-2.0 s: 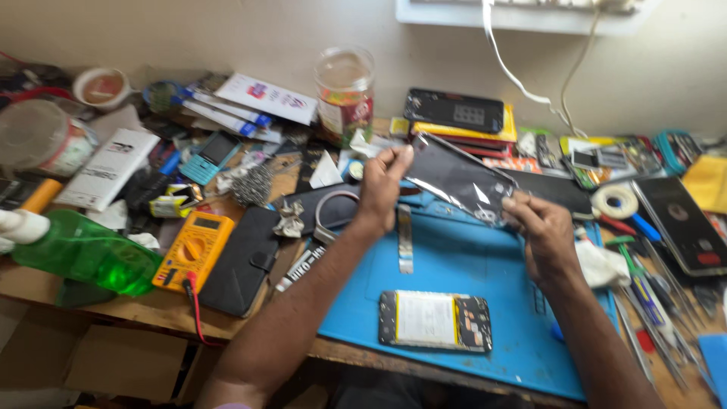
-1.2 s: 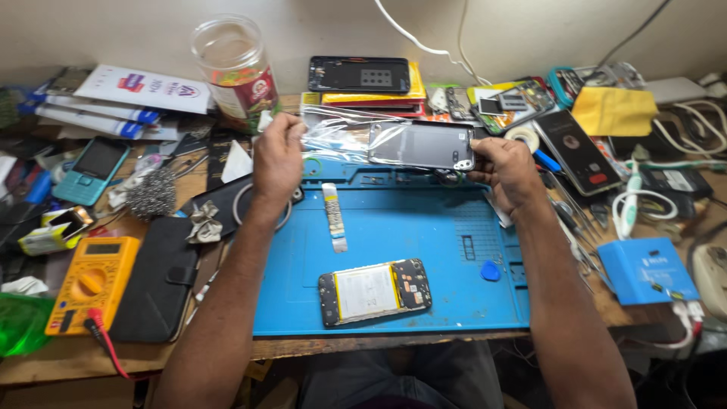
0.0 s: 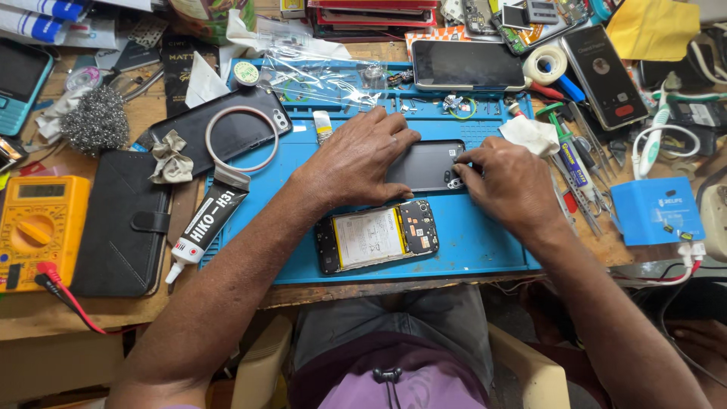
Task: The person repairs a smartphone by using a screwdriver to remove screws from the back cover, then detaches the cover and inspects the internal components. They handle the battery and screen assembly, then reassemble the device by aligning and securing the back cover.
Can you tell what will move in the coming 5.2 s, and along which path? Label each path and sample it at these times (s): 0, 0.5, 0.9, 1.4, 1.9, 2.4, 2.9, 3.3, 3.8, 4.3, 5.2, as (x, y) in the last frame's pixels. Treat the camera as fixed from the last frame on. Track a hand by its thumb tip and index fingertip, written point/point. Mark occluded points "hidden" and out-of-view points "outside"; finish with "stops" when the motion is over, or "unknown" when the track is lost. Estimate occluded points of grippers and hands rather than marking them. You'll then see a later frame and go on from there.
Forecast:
dark phone back cover: (416, 167) (418, 168) (422, 171) (419, 176) (417, 180) (454, 192) (455, 177) (406, 174) (436, 183) (424, 183) (415, 112)
small silver camera bezel: (453, 180) (459, 195) (463, 208) stops
left hand: (408, 201)/(413, 140) (408, 198)/(414, 140) (406, 194)/(417, 137) (408, 207)/(416, 149) (447, 182)/(447, 181) (451, 184)/(458, 182) (469, 160)/(473, 152) (438, 192)/(441, 185) (406, 202)/(414, 150) (387, 203)/(392, 146) (390, 141)/(385, 127)
right hand: (459, 170)/(463, 162) (452, 184)/(453, 170) (463, 147)/(465, 140) (469, 142)/(474, 138) (472, 211)/(470, 203) (474, 197)/(479, 188) (486, 185)/(484, 173) (488, 203)/(487, 192) (470, 167)/(475, 165) (483, 226)/(478, 214) (435, 159)/(429, 161)

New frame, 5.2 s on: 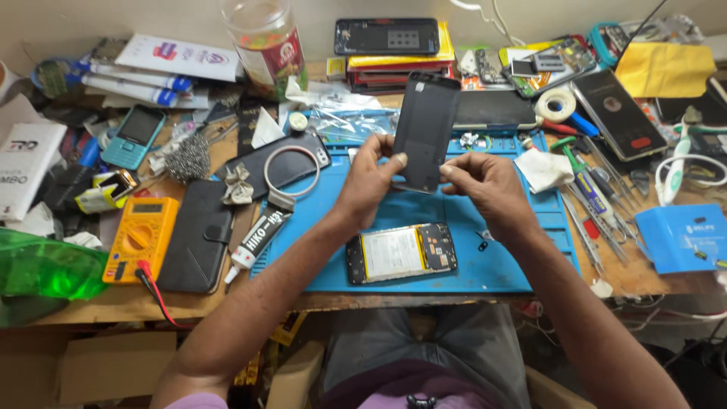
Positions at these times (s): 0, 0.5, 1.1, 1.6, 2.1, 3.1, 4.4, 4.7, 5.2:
dark phone back cover: (425, 132) (400, 155) (400, 182) (386, 186) (385, 178) (394, 170) stops
left hand: (407, 157)/(404, 147) (387, 140)/(412, 142) (401, 148)/(403, 155) (377, 137)/(375, 124) (364, 129)/(371, 132) (378, 134)/(375, 123) stops
right hand: (445, 171)/(441, 174) (429, 188)/(426, 190) (419, 176)/(417, 179) (412, 170)/(411, 174) (430, 183)/(432, 187) (412, 189)/(414, 188) (412, 181)/(412, 182) (419, 193)/(418, 191) (416, 193)/(419, 192)

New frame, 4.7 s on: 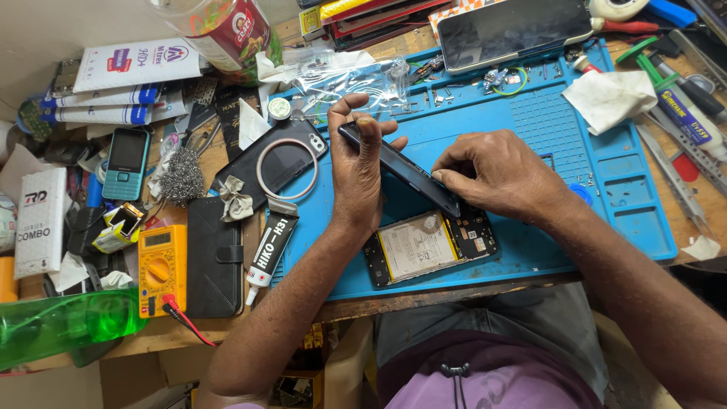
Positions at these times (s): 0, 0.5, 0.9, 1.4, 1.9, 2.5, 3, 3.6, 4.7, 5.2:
dark phone back cover: (400, 169) (402, 168) (405, 166) (406, 168) (404, 168) (421, 148) (426, 159) (430, 163) (431, 166) (446, 188)
left hand: (366, 126)/(364, 102) (365, 125)/(363, 99) (367, 125)/(367, 98) (369, 125)/(370, 102) (367, 126)/(368, 101) (397, 136)/(381, 106) (409, 154)/(384, 109) (418, 157)/(394, 112) (416, 159)/(396, 114) (425, 186)/(406, 147)
right hand: (440, 178)/(440, 172) (438, 177)/(442, 172) (439, 173)/(441, 170) (432, 171)/(439, 168) (429, 167)/(433, 165) (489, 136)/(482, 110) (504, 177)/(494, 164) (495, 183)/(496, 173) (498, 185)/(499, 174) (497, 173)/(499, 166)

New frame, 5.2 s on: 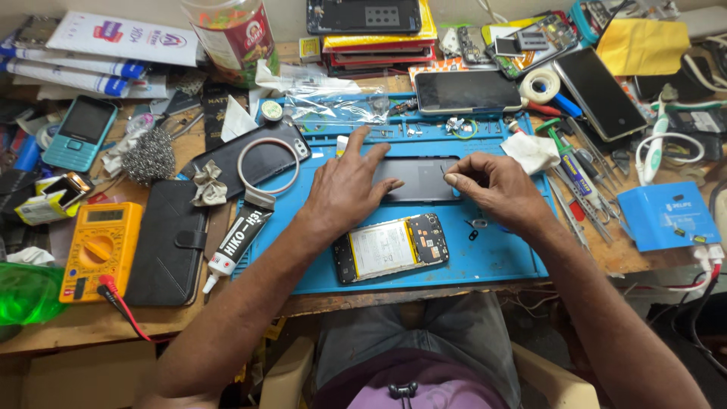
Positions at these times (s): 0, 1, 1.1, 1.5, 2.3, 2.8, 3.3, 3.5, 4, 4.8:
thin dark side button strip: (443, 170) (422, 165) (422, 165) (423, 166) hidden hidden hidden hidden hidden hidden
left hand: (394, 183)/(381, 150) (420, 165)/(419, 166) (420, 167)/(419, 167) (419, 165)/(422, 167) (420, 175)/(415, 170) (408, 210)/(403, 155) (397, 199)/(394, 177) (395, 198)/(394, 180) (398, 199)/(401, 174) (400, 204)/(402, 175)
right hand: (449, 179)/(449, 177) (431, 171)/(422, 171) (434, 166)/(424, 173) (434, 160)/(427, 167) (436, 177)/(436, 164) (452, 155)/(453, 148) (454, 166)/(455, 159) (449, 170)/(452, 162) (438, 171)/(440, 165) (436, 173)/(444, 170)

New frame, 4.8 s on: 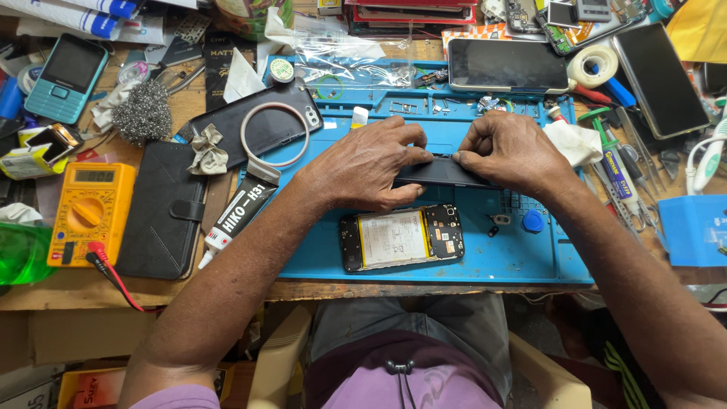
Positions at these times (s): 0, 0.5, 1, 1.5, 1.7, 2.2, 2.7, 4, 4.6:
dark phone back cover: (440, 173) (441, 178) (442, 178) (441, 175) (442, 175) (442, 176) (447, 174) (452, 117) (445, 118)
left hand: (418, 193)/(423, 159) (412, 200)/(436, 160) (412, 199)/(435, 160) (415, 194)/(424, 162) (415, 193)/(424, 163) (414, 195)/(424, 164) (401, 189)/(428, 164) (448, 109)/(449, 102) (450, 121)/(442, 105)
right hand: (460, 159)/(468, 157) (460, 162)/(469, 158) (453, 158)/(454, 149) (458, 164)/(455, 156) (456, 163)/(455, 157) (458, 161)/(451, 156) (467, 162)/(461, 155) (478, 148)/(468, 155) (454, 147)/(454, 151)

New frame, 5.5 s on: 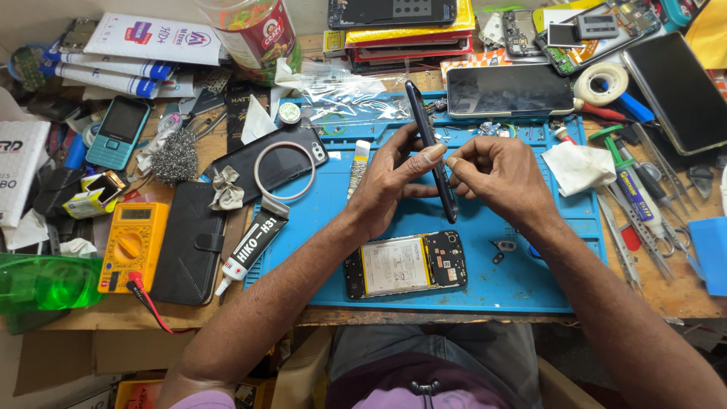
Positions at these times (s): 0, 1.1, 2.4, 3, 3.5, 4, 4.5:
left hand: (435, 154)/(435, 132) (431, 148)/(433, 133) (437, 155)/(436, 133) (428, 145)/(431, 131) (433, 148)/(429, 130) (431, 146)/(431, 130) (424, 143)/(426, 130)
right hand: (451, 162)/(451, 168) (449, 167)/(449, 174) (446, 166)/(448, 176) (450, 172)/(448, 171) (446, 175)/(447, 176) (452, 181)/(444, 174) (453, 175)/(443, 168)

